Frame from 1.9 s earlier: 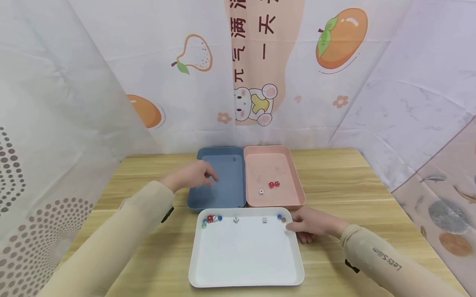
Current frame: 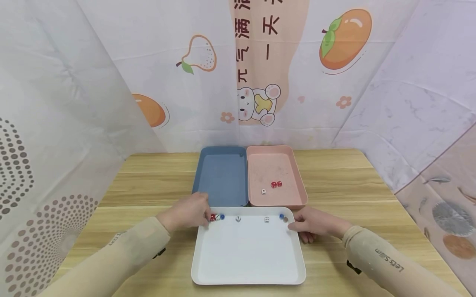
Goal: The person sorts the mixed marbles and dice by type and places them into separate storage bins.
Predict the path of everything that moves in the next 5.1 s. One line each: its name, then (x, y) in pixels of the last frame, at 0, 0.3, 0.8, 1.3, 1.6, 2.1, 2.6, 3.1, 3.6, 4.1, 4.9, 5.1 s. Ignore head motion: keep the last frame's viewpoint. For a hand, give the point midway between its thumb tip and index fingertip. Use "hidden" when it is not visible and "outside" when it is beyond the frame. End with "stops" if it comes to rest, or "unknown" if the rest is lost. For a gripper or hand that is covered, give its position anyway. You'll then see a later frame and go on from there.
green glass marble: hidden hidden hidden hidden (213, 206) (222, 181) (225, 170) (221, 170) (221, 173) hidden hidden hidden
left hand: (205, 227) (204, 229) (202, 226) (203, 225) (210, 211) (221, 183) (223, 170) (219, 170) (219, 173) (216, 173) (211, 167) (210, 173)

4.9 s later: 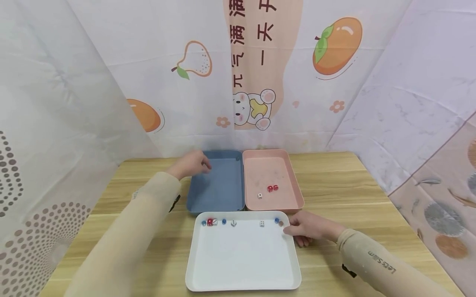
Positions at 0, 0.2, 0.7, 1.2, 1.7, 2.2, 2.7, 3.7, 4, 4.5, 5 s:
teal glass marble: (204, 223) (204, 223) (204, 223) (204, 223) (204, 222) (204, 222) (206, 211) (212, 189) (216, 180) (216, 175) (214, 177)
left hand: (207, 172) (206, 177) (208, 201) (205, 223) (202, 228) (201, 229) (201, 229) (210, 190) (215, 180) (215, 174) (212, 177)

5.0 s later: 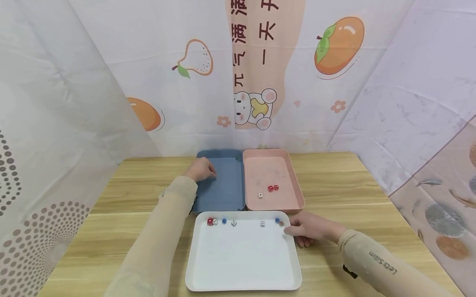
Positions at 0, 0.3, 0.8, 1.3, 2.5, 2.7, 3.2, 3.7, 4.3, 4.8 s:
teal glass marble: (215, 177) hidden hidden hidden (210, 161) stops
blue glass marble: (224, 221) (224, 221) (224, 221) (224, 221) (224, 221) (225, 221) (221, 222) (224, 214) (226, 183) (228, 180)
left hand: (212, 176) (212, 178) (212, 171) (208, 179) (222, 225) (223, 227) (219, 226) (222, 217) (223, 184) (224, 179)

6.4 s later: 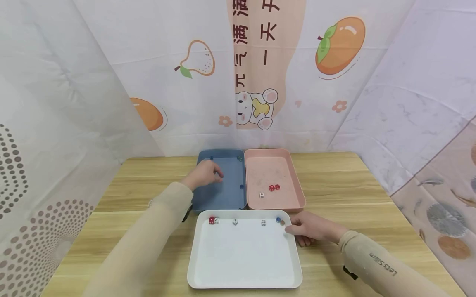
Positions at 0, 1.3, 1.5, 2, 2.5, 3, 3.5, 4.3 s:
red die: (211, 220) (213, 220) (212, 220) (209, 221) (217, 213) (239, 189) (247, 177) (252, 178)
left hand: (220, 180) (209, 224) (209, 225) (205, 226) (215, 219) (237, 193) (246, 180) (252, 179)

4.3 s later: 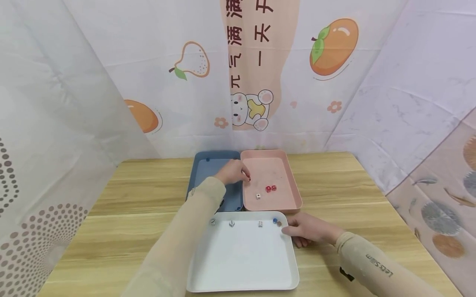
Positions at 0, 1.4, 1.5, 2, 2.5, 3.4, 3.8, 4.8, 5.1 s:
left hand: (248, 181) (225, 202) (223, 206) (209, 224) (204, 227) (210, 228) stops

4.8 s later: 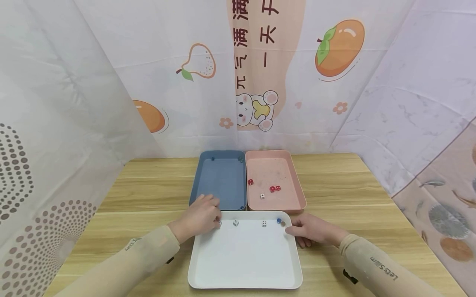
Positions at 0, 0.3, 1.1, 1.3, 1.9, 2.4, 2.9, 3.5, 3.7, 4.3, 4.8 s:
white die: (219, 223) (220, 222) (236, 196) (242, 187) (247, 176) (250, 174) stops
left hand: (217, 227) (216, 227) (234, 201) (240, 191) (247, 180) (248, 176) (245, 175) (228, 188) (225, 193) (200, 221) (192, 237)

